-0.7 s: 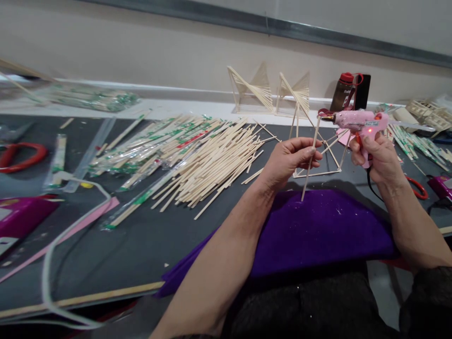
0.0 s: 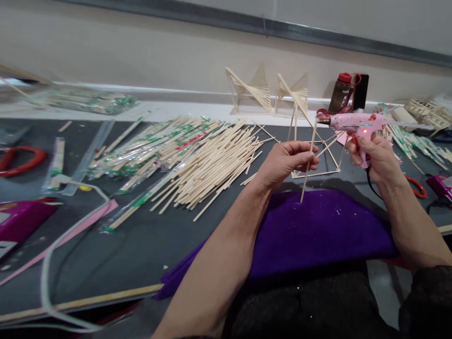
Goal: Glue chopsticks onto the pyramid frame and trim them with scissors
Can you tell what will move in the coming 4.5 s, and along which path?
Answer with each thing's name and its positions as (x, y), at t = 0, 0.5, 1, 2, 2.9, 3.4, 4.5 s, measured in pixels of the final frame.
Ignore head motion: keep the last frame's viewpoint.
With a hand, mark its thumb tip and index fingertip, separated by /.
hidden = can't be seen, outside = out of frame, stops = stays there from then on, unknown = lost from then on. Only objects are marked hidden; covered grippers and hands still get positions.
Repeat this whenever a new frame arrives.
pink hot glue gun: (357, 124) (356, 126) (353, 133) (349, 135) (350, 134) (347, 135) hidden
wooden chopstick: (309, 160) (274, 123) (259, 120) (261, 120) (260, 121) (257, 120) (275, 129)
left hand: (316, 155)/(318, 153) (279, 119)/(279, 115) (257, 112)/(257, 105) (257, 113)/(259, 107) (259, 113)/(258, 107) (256, 113)/(255, 107) (273, 121)/(273, 116)
right hand: (357, 137)/(356, 145) (358, 140)/(356, 147) (353, 152)/(353, 159) (348, 154)/(355, 166) stops

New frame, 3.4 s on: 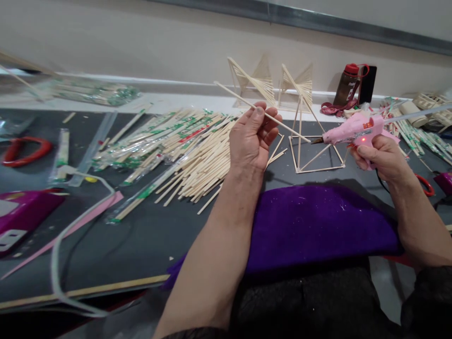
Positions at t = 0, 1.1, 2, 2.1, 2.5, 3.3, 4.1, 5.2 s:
pink hot glue gun: (356, 129) hidden hidden hidden (370, 143) stops
wooden chopstick: (263, 111) (281, 121) (335, 131) (356, 69) (346, 62) (312, 118) (308, 136) (306, 134)
left hand: (262, 104)/(261, 97) (279, 113)/(279, 108) (308, 99)/(321, 101) (320, 96)/(336, 110) (282, 85)/(276, 78) (302, 100)/(301, 99) stops

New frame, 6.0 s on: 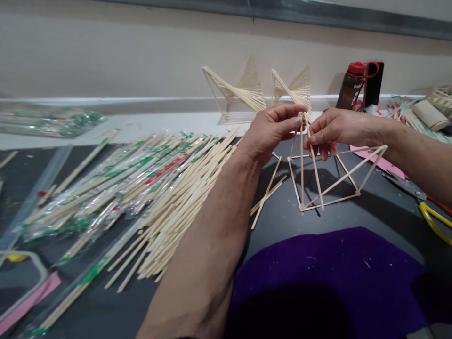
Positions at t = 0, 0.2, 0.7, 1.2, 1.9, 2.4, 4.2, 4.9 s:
wooden chopstick: (314, 161) (315, 161) (314, 160) (306, 156) (306, 155) (307, 156) (309, 158) (312, 156)
left hand: (305, 120)/(308, 111) (305, 120)/(308, 112) (307, 120)/(309, 111) (308, 119)/(310, 113) (307, 118)/(309, 113) (306, 119)/(309, 113) (309, 120)/(312, 113) (310, 119)/(318, 111)

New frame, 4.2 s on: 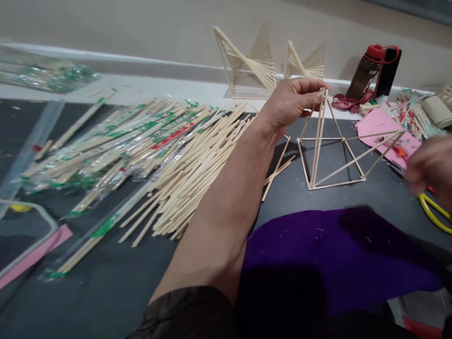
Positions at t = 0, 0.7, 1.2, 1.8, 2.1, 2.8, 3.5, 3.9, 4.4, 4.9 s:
wooden chopstick: (320, 138) (322, 137) (321, 136) (329, 132) stops
chopstick pyramid frame: (331, 148) (331, 149) (331, 147) (331, 138) stops

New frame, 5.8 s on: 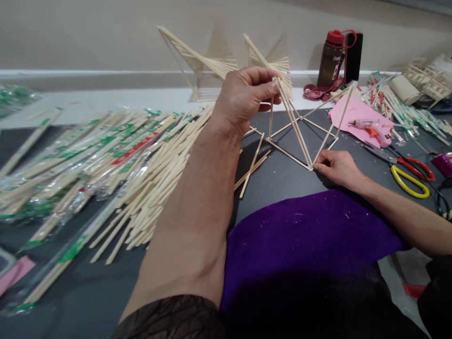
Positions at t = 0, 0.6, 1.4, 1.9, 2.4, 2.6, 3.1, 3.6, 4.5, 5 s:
left hand: (284, 88)/(281, 80) (283, 87)/(281, 80) (283, 86)/(282, 80) (283, 87)/(280, 81) (283, 87)/(281, 82) (282, 87)/(280, 81) (277, 87)/(276, 80) (278, 77)/(278, 77) (286, 71)/(278, 78) (283, 77)/(278, 76)

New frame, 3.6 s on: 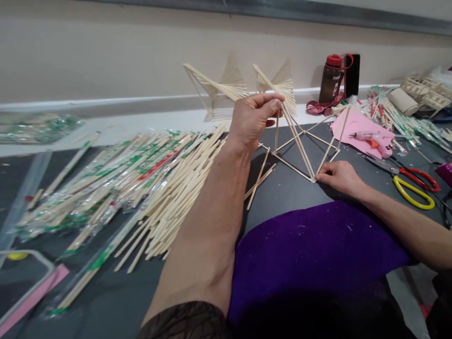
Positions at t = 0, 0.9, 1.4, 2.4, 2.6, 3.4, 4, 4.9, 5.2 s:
left hand: (283, 100)/(282, 100) (289, 95)/(282, 100) (287, 100)/(282, 99) (291, 104)/(285, 102) (288, 105)/(285, 102) stops

